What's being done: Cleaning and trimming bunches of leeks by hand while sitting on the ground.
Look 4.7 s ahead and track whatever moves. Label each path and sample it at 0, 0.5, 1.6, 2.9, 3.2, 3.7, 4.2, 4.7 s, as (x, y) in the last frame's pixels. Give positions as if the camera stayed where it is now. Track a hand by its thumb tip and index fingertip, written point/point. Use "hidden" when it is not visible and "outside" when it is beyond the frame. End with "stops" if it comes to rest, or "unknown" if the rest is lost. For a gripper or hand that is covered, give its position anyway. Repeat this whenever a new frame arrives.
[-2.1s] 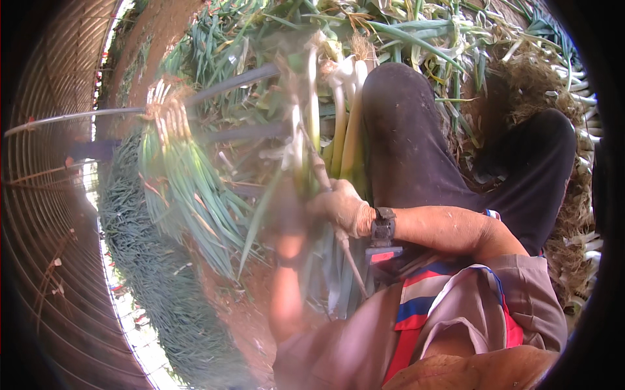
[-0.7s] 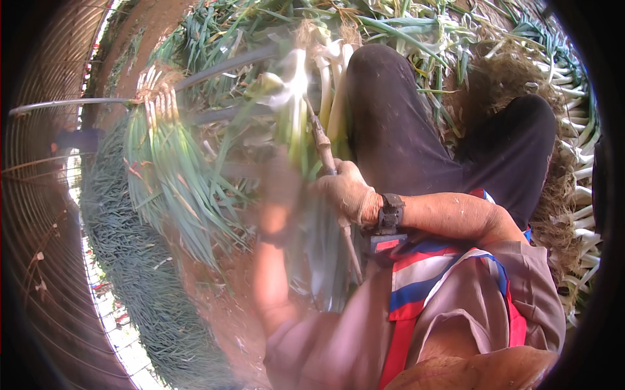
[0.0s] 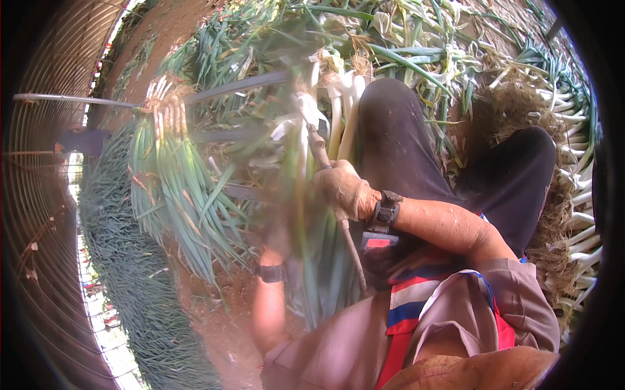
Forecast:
air nozzle gun with hose: (321, 156) (343, 177) (339, 170) (319, 200) (331, 193) (333, 204) (324, 206) (327, 183)
small bunch of leeks: (297, 190) (319, 205) (299, 205) (299, 205) hidden hidden hidden hidden
large bunch of leeks: (183, 178) (183, 178) (195, 188) (253, 177) (260, 169) (266, 178) (265, 184) (270, 174)
left hand: (309, 215)/(307, 203) (312, 195)/(317, 186) (211, 191)/(201, 197) (269, 187)/(251, 181) (276, 186)/(262, 173) (252, 169)/(250, 161) (268, 172)/(267, 168) (295, 180)/(286, 178)
right hand: (317, 178)/(313, 186) (327, 205)/(331, 206) (332, 201)/(333, 200) (315, 238)/(324, 230) (323, 233)/(328, 223) (323, 238)/(326, 226) (320, 244)/(327, 233) (320, 218)/(326, 210)

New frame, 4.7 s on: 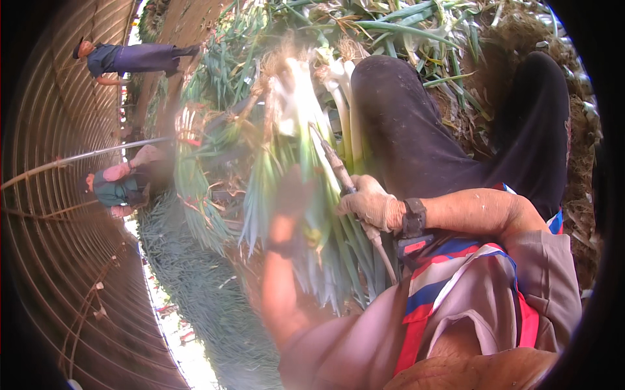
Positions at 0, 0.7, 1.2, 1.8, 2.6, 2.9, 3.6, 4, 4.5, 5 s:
air nozzle gun with hose: (341, 174) (327, 123) (339, 194) (341, 192) (342, 177) (346, 169) (338, 160) (331, 143) (347, 149) (351, 170)
large bunch of leeks: (293, 175) (295, 178) (296, 180) (301, 175) (299, 167) (300, 176) (301, 181) (302, 182) (300, 189) (291, 186)
left hand: (319, 175)/(312, 174) (330, 209)/(319, 193) (285, 186)/(284, 172) (294, 162)/(295, 158) (204, 85)/(219, 73) (300, 147)/(296, 144) (311, 201)/(311, 196) (313, 201)/(315, 197) (355, 217)/(344, 208) (294, 188)/(289, 177)
right hand: (339, 208)/(347, 199) (319, 152)/(328, 155) (341, 236)/(348, 222) (342, 234)/(352, 220) (345, 201)/(349, 190) (343, 196)/(350, 190) (334, 194)/(337, 188) (330, 177)/(336, 174) (349, 181)/(360, 182) (345, 203)/(353, 197)

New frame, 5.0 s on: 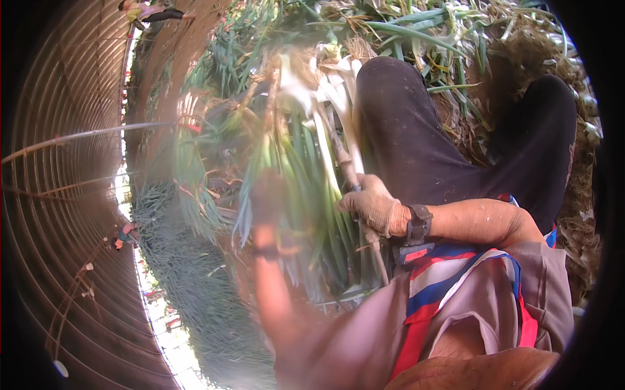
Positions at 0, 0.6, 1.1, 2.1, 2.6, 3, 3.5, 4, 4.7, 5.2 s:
air nozzle gun with hose: (347, 168) (341, 175) (339, 182) (325, 167) (327, 163) (335, 172) (357, 145) (329, 164) (328, 200) (331, 174)
large bunch of leeks: (286, 180) (284, 179) (294, 169) (291, 189) (296, 187) (297, 179) (301, 196) (293, 180) (296, 194) (300, 182)
left hand: (289, 183)/(285, 172) (285, 158)/(273, 153) (312, 152)/(299, 145) (323, 205)/(316, 191) (308, 207)/(311, 189) (305, 195)/(311, 168) (384, 237)/(380, 207) (313, 141)/(300, 130) (297, 179)/(294, 178) (257, 118)/(265, 111)
right hand: (339, 200)/(347, 195) (335, 215)/(343, 206) (335, 219)/(344, 211) (320, 199)/(326, 189) (324, 179)/(323, 190) (332, 212)/(342, 199) (344, 188)/(351, 187) (320, 189)/(326, 187) (323, 229)/(330, 222) (322, 209)/(328, 210)

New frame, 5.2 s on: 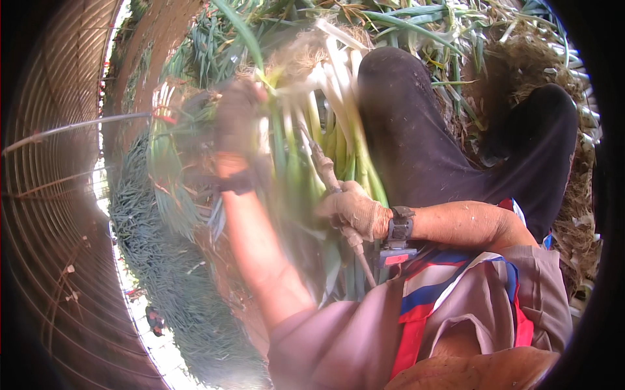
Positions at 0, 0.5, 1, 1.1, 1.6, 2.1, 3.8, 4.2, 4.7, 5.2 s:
air nozzle gun with hose: (326, 172) (321, 162) (317, 162) (314, 171) (326, 164) (331, 165) (320, 210) (322, 205) (318, 198) (315, 183)
large bunch of leeks: (291, 180) (290, 176) (290, 184) (287, 187) (294, 186) (295, 189) (283, 208) (282, 198) (287, 176) (288, 171)
left hand: (244, 106)/(253, 99) (306, 160)/(304, 161) (301, 189)/(300, 188) (299, 187)/(299, 187) (323, 206)/(320, 203) (323, 194)/(318, 181) (289, 235)/(284, 219) (289, 207)/(280, 194) (288, 157)/(279, 146) (280, 150)/(276, 147)
right hand: (317, 211)/(322, 211) (312, 198)/(315, 191) (306, 196)/(305, 195) (305, 195)/(307, 200) (311, 204)/(315, 200) (320, 204)/(329, 191) (318, 254)/(327, 245) (320, 246)/(328, 235) (321, 242)/(326, 226) (314, 218)/(325, 218)

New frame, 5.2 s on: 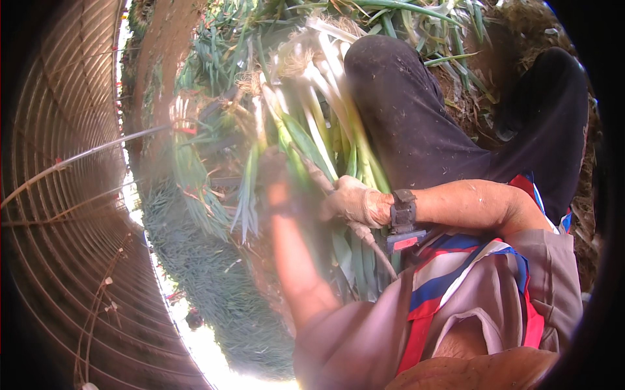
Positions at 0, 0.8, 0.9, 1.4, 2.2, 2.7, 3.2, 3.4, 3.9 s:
air nozzle gun with hose: (320, 179) (324, 163) (321, 175) (314, 189) (307, 201) (324, 155) (294, 155) (297, 155) (314, 186)
large bunch of leeks: (296, 171) (303, 172) (299, 179) (298, 194) (271, 214) (270, 194) (273, 191) (281, 183) (281, 173)
left hand: (289, 150)/(286, 147) (305, 159)/(303, 161) (305, 175)/(303, 175) (313, 191)/(312, 188) (258, 202)/(268, 193) (349, 173)/(348, 164) (269, 192)/(262, 188) (272, 186)/(263, 181) (289, 174)/(277, 171)
right hand: (321, 213)/(334, 211) (317, 199)/(326, 195) (320, 211)/(329, 201) (319, 220)/(322, 215) (319, 235)/(322, 229) (318, 194)/(328, 195) (295, 181)/(302, 179) (301, 184)/(306, 178) (317, 223)/(323, 216)

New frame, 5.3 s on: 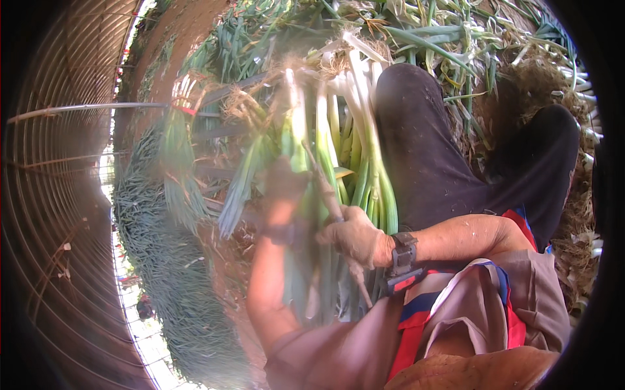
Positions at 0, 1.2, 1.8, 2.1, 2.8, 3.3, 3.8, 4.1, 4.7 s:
air nozzle gun with hose: (330, 198) (330, 180) (314, 176) (346, 168) (369, 146) (335, 121) (338, 132) (334, 135) (355, 164)
large bunch of leeks: (296, 175) (298, 186) (298, 195) (310, 190) (332, 178) (310, 169) stops
left hand: (308, 171)/(287, 158) (304, 206)/(293, 192) (312, 215)/(309, 200) (321, 208)/(317, 190) (372, 199)/(367, 193) (345, 202)/(342, 197) (246, 112)/(241, 116) (248, 114)/(241, 116) (326, 70)/(309, 61)
right hand: (322, 237)/(328, 234) (316, 206)/(326, 203) (305, 204)/(314, 198) (334, 208)/(341, 204) (370, 195)/(368, 198) (331, 155)/(340, 167) (329, 168)/(334, 172) (327, 165)/(334, 170) (340, 196)/(343, 198)

